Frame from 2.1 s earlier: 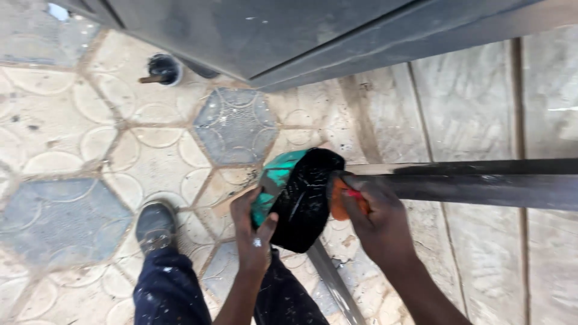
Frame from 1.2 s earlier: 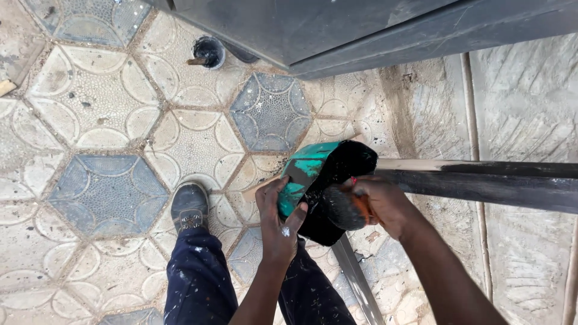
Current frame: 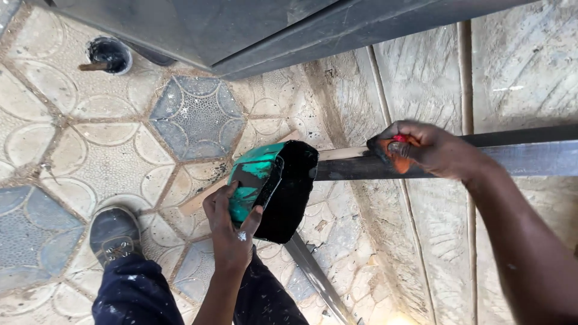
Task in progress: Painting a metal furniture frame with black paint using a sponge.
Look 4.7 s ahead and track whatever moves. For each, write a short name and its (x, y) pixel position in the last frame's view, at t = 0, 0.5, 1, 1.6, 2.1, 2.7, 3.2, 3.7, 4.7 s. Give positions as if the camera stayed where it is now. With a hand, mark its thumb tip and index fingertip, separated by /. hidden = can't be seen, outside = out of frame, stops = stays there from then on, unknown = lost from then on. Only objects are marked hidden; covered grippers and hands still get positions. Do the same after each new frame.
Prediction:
green plastic paint container: (274, 190) (259, 191) (259, 192) (260, 193) (240, 192) (203, 191) (210, 195) (226, 191) (198, 193)
orange sponge stained with black paint: (390, 150) (307, 152) (393, 143) (502, 132) (293, 152) (248, 152) (322, 142) (467, 151) (279, 169)
left hand: (258, 207)/(236, 184) (246, 210)/(227, 194) (244, 211)/(223, 193) (244, 212)/(225, 193) (228, 211)/(210, 198) (187, 217)/(169, 207) (195, 217)/(177, 205) (212, 214)/(191, 200) (178, 219)/(158, 203)
right hand: (395, 150)/(380, 150) (321, 153)/(315, 148) (296, 172)/(295, 152) (487, 128)/(503, 131) (298, 152)/(302, 151) (250, 155)/(252, 153) (319, 153)/(325, 152) (462, 166)/(458, 154) (280, 163)/(279, 166)

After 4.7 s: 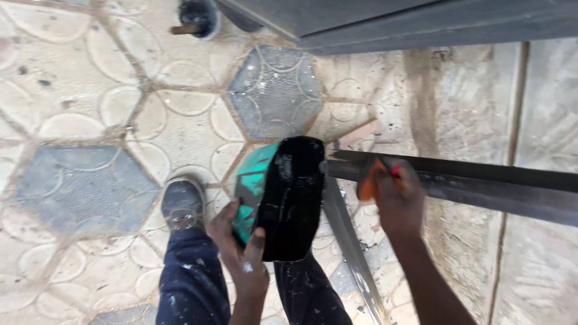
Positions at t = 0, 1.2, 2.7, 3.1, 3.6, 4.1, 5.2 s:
green plastic paint container: (281, 199) (298, 194) (354, 222) (358, 235) (358, 161) (382, 121) (374, 124)
orange sponge stained with black paint: (372, 180) (325, 214) (363, 279) (464, 287) (534, 208) (441, 169) (530, 185)
left hand: (258, 229)/(235, 202) (282, 219)/(261, 195) (327, 231)/(320, 202) (333, 241)/(322, 212) (326, 152)/(325, 134) (347, 107)/(346, 87) (344, 110)/(344, 91)
right hand: (376, 173)/(372, 176) (325, 193)/(326, 209) (364, 272)/(372, 283) (479, 290)/(465, 268) (549, 215)/(517, 204) (436, 181)/(445, 163) (495, 201)/(509, 181)

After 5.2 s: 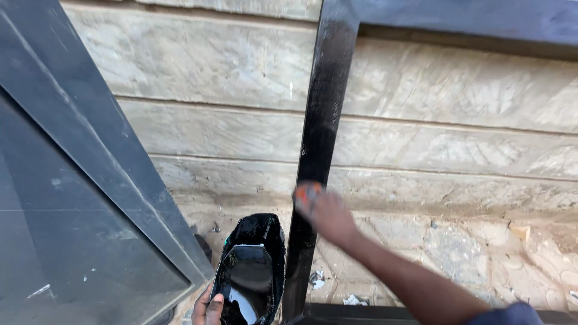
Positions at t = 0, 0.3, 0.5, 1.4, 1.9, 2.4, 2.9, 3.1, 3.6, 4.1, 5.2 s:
green plastic paint container: (250, 271) (255, 271) (247, 287) (255, 304) (259, 315) (260, 314) (256, 317) (254, 310) outside outside outside
orange sponge stained with black paint: (307, 195) (327, 46) (335, 62) (276, 277) (258, 314) outside (282, 321) outside outside outside (267, 307)
left hand: (219, 295)/(215, 286) (221, 298)/(217, 290) (211, 313)/(206, 301) (217, 315)/(212, 306) (229, 318)/(228, 305) (242, 313)/(234, 306) (237, 310)/(229, 306) (236, 305)/(229, 303) outside outside outside
right hand: (317, 215)/(300, 207) (341, 67)/(328, 54) (333, 74)/(338, 58) (272, 283)/(269, 271) (257, 316)/(261, 305) (269, 311)/(271, 304) (266, 311)/(272, 317) (265, 316)/(270, 324) outside outside (264, 317)/(263, 314)

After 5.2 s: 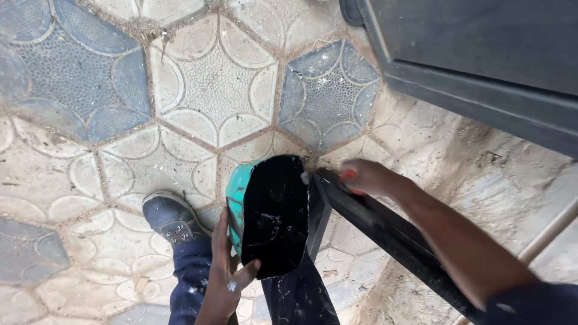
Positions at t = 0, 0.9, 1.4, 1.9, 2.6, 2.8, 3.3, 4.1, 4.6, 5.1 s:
green plastic paint container: (268, 217) (268, 210) (267, 212) (278, 211) (323, 212) (353, 234) (283, 236) (317, 266) (318, 273) (317, 258)
orange sponge stained with black paint: (352, 185) (355, 185) (324, 191) (378, 213) (466, 249) (533, 296) (348, 209) (359, 280) (323, 239) (337, 279)
left hand: (259, 258)/(225, 214) (258, 246)/(226, 204) (257, 251)/(223, 209) (266, 252)/(232, 207) (306, 256)/(272, 203) (333, 274)/(299, 216) (269, 296)/(230, 232) outside/(262, 250) outside/(263, 258) (306, 309)/(263, 250)
right hand: (344, 185)/(342, 172) (347, 176)/(355, 181) (334, 183)/(327, 188) (340, 180)/(332, 170) (449, 240)/(458, 250) (512, 280)/(526, 292) (362, 223)/(352, 204) (362, 283)/(363, 264) (321, 250)/(330, 217) (348, 267)/(338, 272)

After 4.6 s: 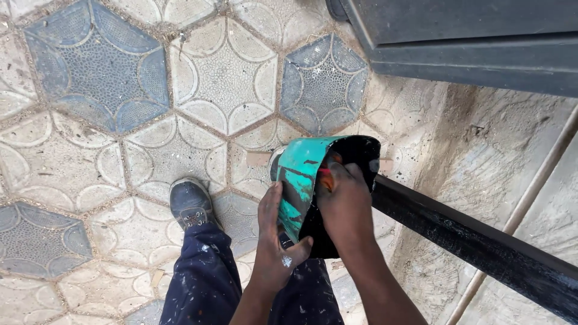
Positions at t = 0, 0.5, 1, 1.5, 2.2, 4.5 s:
green plastic paint container: (323, 192) (322, 186) (320, 178) (325, 176) (349, 175) (435, 286)
orange sponge stained with black paint: (327, 177) (340, 205) (337, 203) (365, 211) (372, 215) (492, 250)
left hand: (314, 236)/(278, 186) (316, 231)/(278, 181) (315, 225)/(275, 175) (324, 223)/(282, 174) (341, 222)/(310, 171) outside/(386, 263)
right hand: (325, 185)/(332, 160) (349, 195)/(341, 199) (339, 188)/(342, 202) (375, 190)/(369, 202) (385, 198)/(374, 194) (494, 262)/(501, 246)

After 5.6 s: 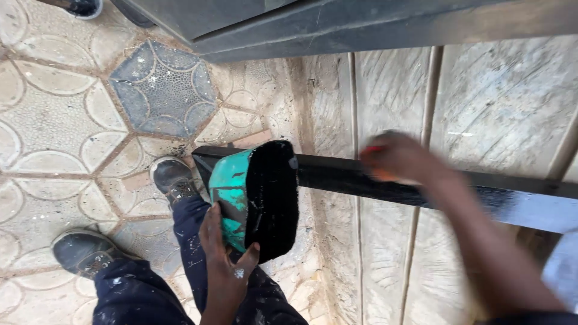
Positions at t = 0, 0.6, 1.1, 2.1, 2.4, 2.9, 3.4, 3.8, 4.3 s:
green plastic paint container: (256, 200) (307, 217) (229, 196) (154, 185) (134, 181) (141, 171) (139, 170) (136, 192) (119, 207)
orange sponge stained with black paint: (377, 164) (414, 155) (236, 141) (219, 142) (191, 138) (231, 137) (255, 133) (279, 169) hidden
left hand: (256, 243)/(216, 205) (303, 257)/(267, 212) (240, 232)/(195, 208) (156, 217)/(122, 209) (136, 208)/(105, 206) (143, 197)/(111, 194) (144, 198)/(111, 193) (137, 223)/(102, 209) (119, 240)/(78, 226)
right hand: (364, 160)/(362, 160) (404, 153)/(404, 160) (243, 149)/(242, 144) (210, 137)/(217, 139) (187, 135)/(187, 132) (233, 136)/(224, 133) (247, 129)/(251, 131) (274, 174)/(278, 160) (193, 164)/(189, 146)

